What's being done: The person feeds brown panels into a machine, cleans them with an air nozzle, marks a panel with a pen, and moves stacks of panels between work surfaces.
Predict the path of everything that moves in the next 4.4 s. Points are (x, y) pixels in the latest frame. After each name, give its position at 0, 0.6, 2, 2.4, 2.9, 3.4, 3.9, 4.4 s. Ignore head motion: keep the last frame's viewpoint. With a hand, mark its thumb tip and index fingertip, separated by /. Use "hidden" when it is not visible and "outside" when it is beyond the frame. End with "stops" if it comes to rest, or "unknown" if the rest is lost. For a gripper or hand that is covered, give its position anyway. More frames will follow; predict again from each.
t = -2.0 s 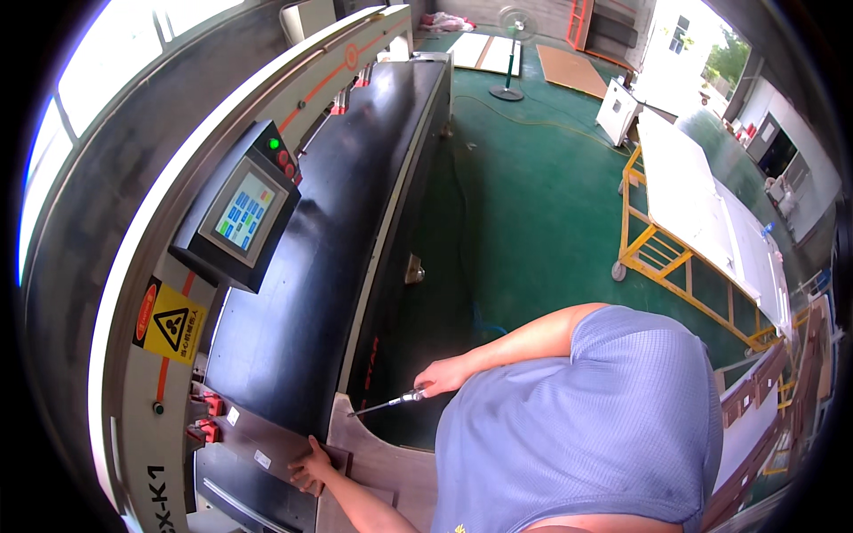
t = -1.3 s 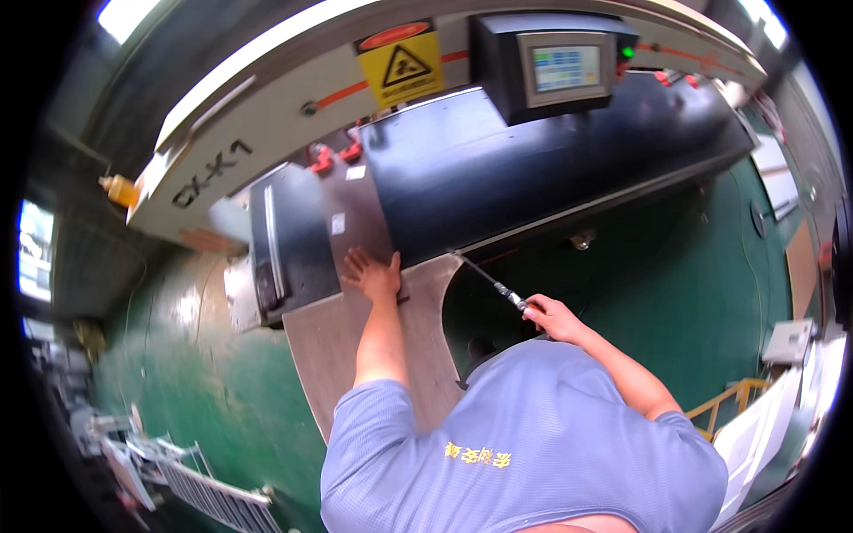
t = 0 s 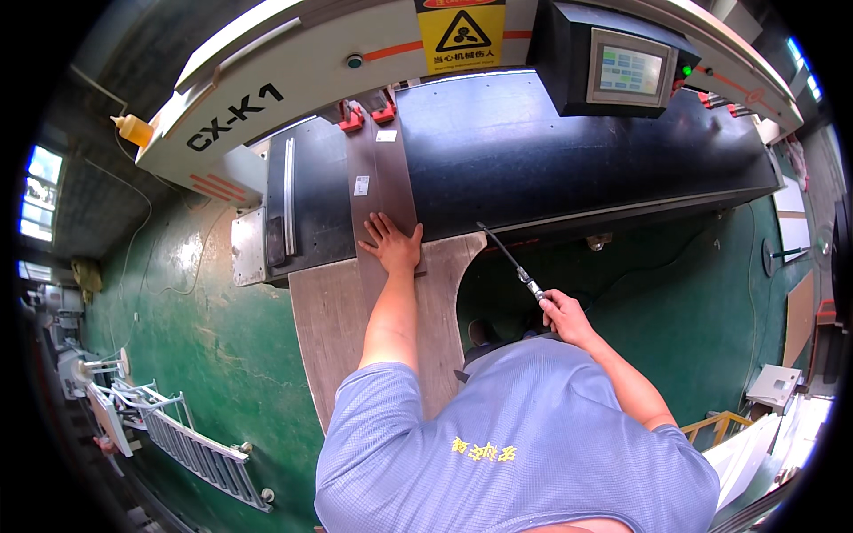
air blow gun: (532, 285) (531, 291) (477, 225) (432, 205) (430, 215) (499, 263) (504, 270) (452, 154)
long brown panel: hidden (364, 206) (393, 317) (397, 323) (394, 319) (370, 226) (367, 210) (368, 206)
shorter brown panel: hidden (395, 183) (424, 285) (425, 290) (423, 286) (400, 197) (394, 183) (395, 182)
right hand: (541, 301)/(538, 302) (541, 306)/(538, 306) (490, 235)/(483, 224) (437, 205)/(439, 211) (440, 213)/(450, 224) (507, 267)/(503, 272) (512, 276)/(508, 276) (457, 181)/(460, 154)

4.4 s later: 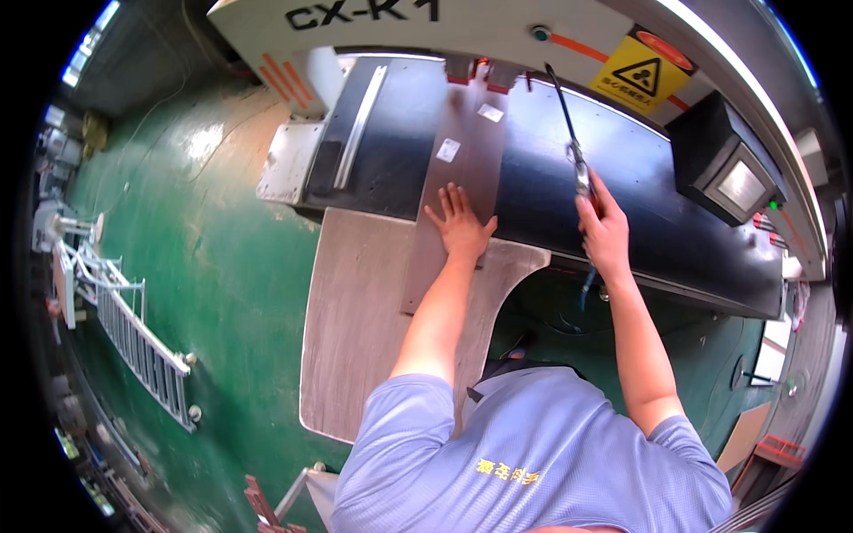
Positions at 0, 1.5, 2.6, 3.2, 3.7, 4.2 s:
air blow gun: (581, 173) (619, 269) (551, 357) (562, 332) (572, 320) (572, 318)
right hand: (577, 202)/(585, 176) (613, 291)/(611, 276) (564, 369)/(557, 350) (567, 350)/(565, 336) (576, 340)/(575, 324) (576, 339)/(575, 321)

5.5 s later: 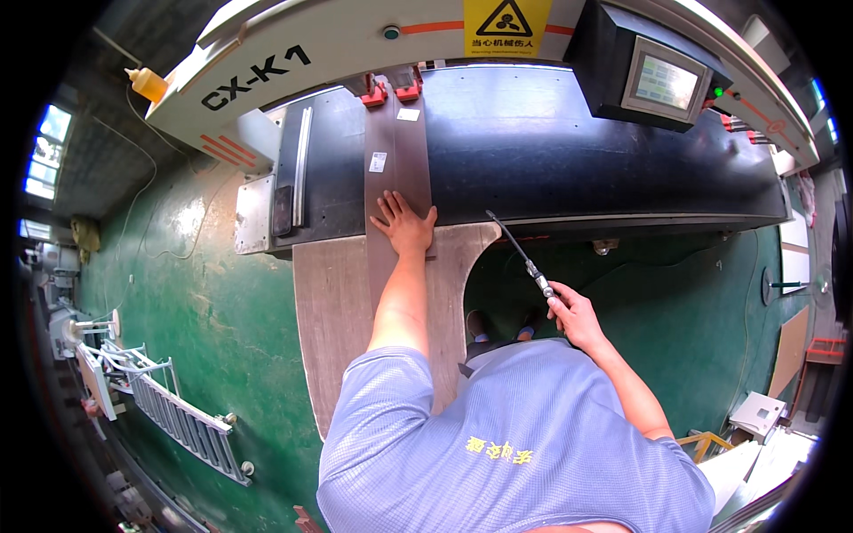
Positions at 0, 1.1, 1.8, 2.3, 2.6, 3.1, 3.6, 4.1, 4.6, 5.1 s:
air blow gun: (541, 281) (538, 282) (523, 311) (469, 326) (534, 242) (412, 344) (444, 311) (419, 254) (410, 194) (413, 161)
long brown panel: hidden hidden (374, 188) (376, 234) (372, 267) (381, 356) (437, 329) (416, 235) (410, 212) (413, 187)
shorter brown panel: hidden hidden (407, 166) (407, 183) (408, 270) (419, 391) (406, 346) (387, 250) (377, 184) (384, 168)
right hand: (549, 302)/(546, 286) (548, 302)/(544, 287) (536, 319)/(527, 306) (484, 333)/(471, 319) (549, 269)/(539, 248) (439, 341)/(414, 339) (464, 320)/(445, 300) (439, 280)/(434, 238) (419, 223)/(425, 182) (421, 190)/(425, 149)

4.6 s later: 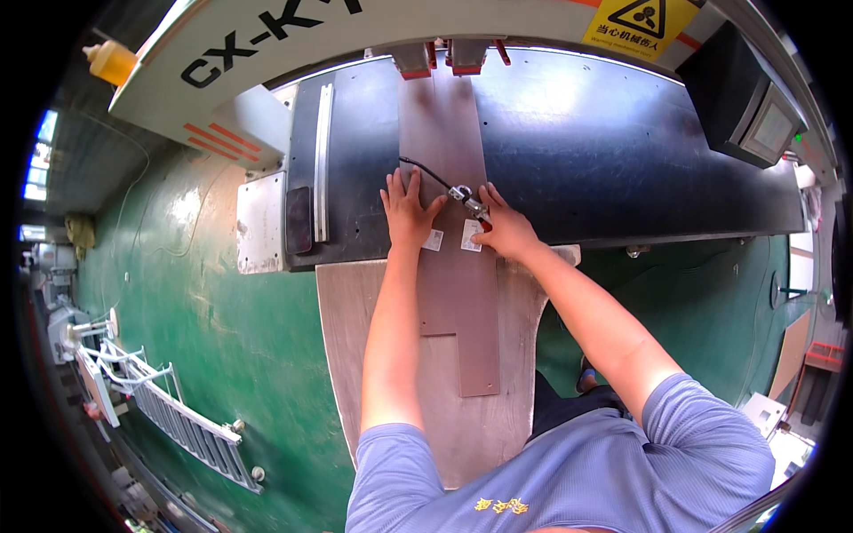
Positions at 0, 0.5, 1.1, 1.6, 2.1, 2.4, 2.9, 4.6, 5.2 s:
air blow gun: (468, 201) (469, 159) (471, 160) (472, 157) (618, 293) (612, 307) (663, 280) (614, 326) (619, 318)
long brown panel: (472, 227) (474, 195) (477, 196) (473, 193) (493, 219) stops
shorter brown panel: (426, 187) (433, 166) (437, 166) (431, 167) (425, 172) stops
left hand: (442, 198)/(413, 169) (445, 160)/(417, 131) (447, 162)/(419, 132) (442, 157)/(411, 129) (527, 70)/(521, 34) (505, 70)/(495, 36) (433, 282)/(408, 255) (471, 241)/(437, 222) (472, 241)/(439, 223)
right hand: (479, 239)/(485, 186) (479, 195)/(483, 145) (480, 198)/(486, 146) (477, 193)/(485, 147) (628, 309)/(611, 305) (616, 329)/(612, 321) (661, 298)/(654, 286) (622, 346)/(616, 333) (626, 340)/(621, 340)

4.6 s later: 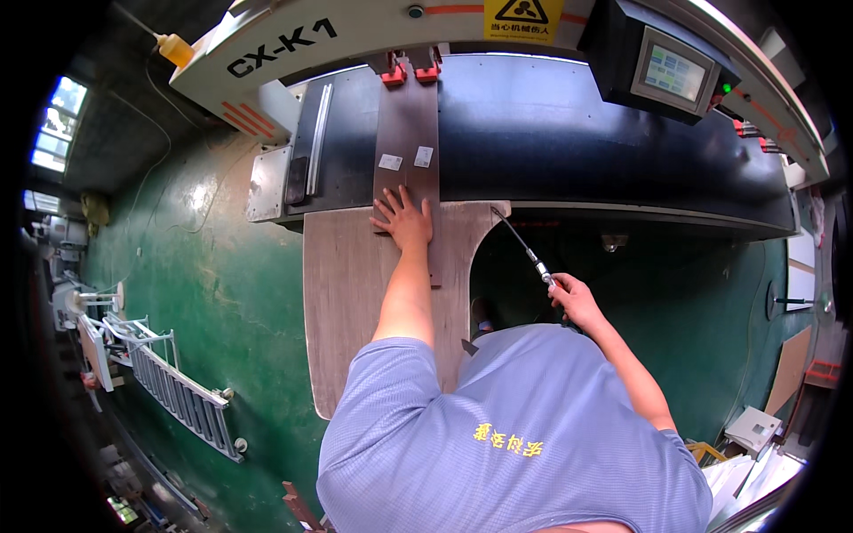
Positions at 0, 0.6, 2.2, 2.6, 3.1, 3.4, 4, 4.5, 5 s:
air blow gun: (542, 270) (539, 261) hidden (536, 268) (539, 267) (540, 268) (559, 262) (538, 270) (524, 275)
shorter brown panel: (391, 149) (391, 149) (391, 149) (391, 149) (391, 149) (391, 149) (391, 149) (391, 159) (384, 246)

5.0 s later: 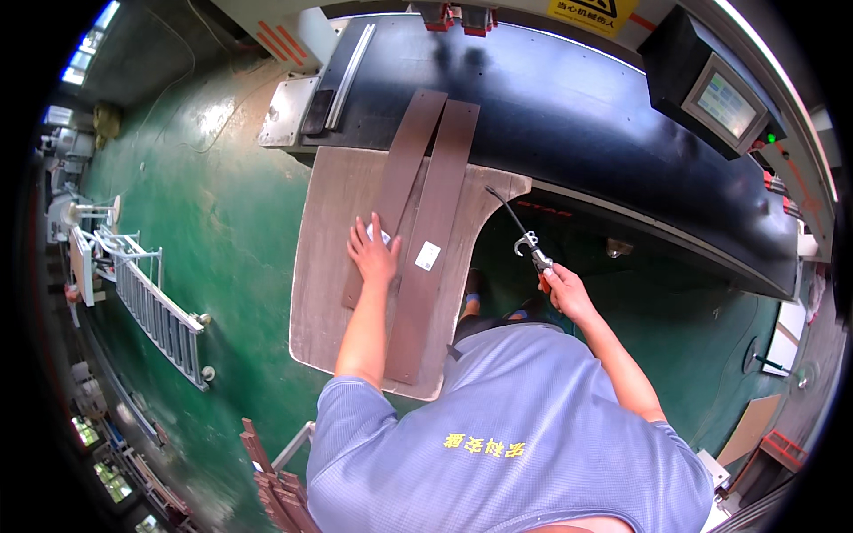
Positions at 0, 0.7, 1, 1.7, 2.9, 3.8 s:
air blow gun: (537, 255) (545, 239) (428, 231) (395, 461) hidden hidden
long brown panel: (431, 240) (466, 239) (432, 356) (434, 494) (346, 523) (336, 514)
shorter brown panel: (396, 193) (434, 250) (433, 385) (442, 524) outside (339, 523)
left hand: (395, 239)/(372, 214) (451, 296)/(417, 268) (478, 409)/(439, 404) (456, 511)/(427, 512) outside (396, 531)/(407, 532)
right hand: (546, 269)/(542, 281) (551, 249)/(542, 228) (453, 225)/(434, 210) (439, 469)/(401, 497) (348, 513)/(335, 522) outside/(384, 524)

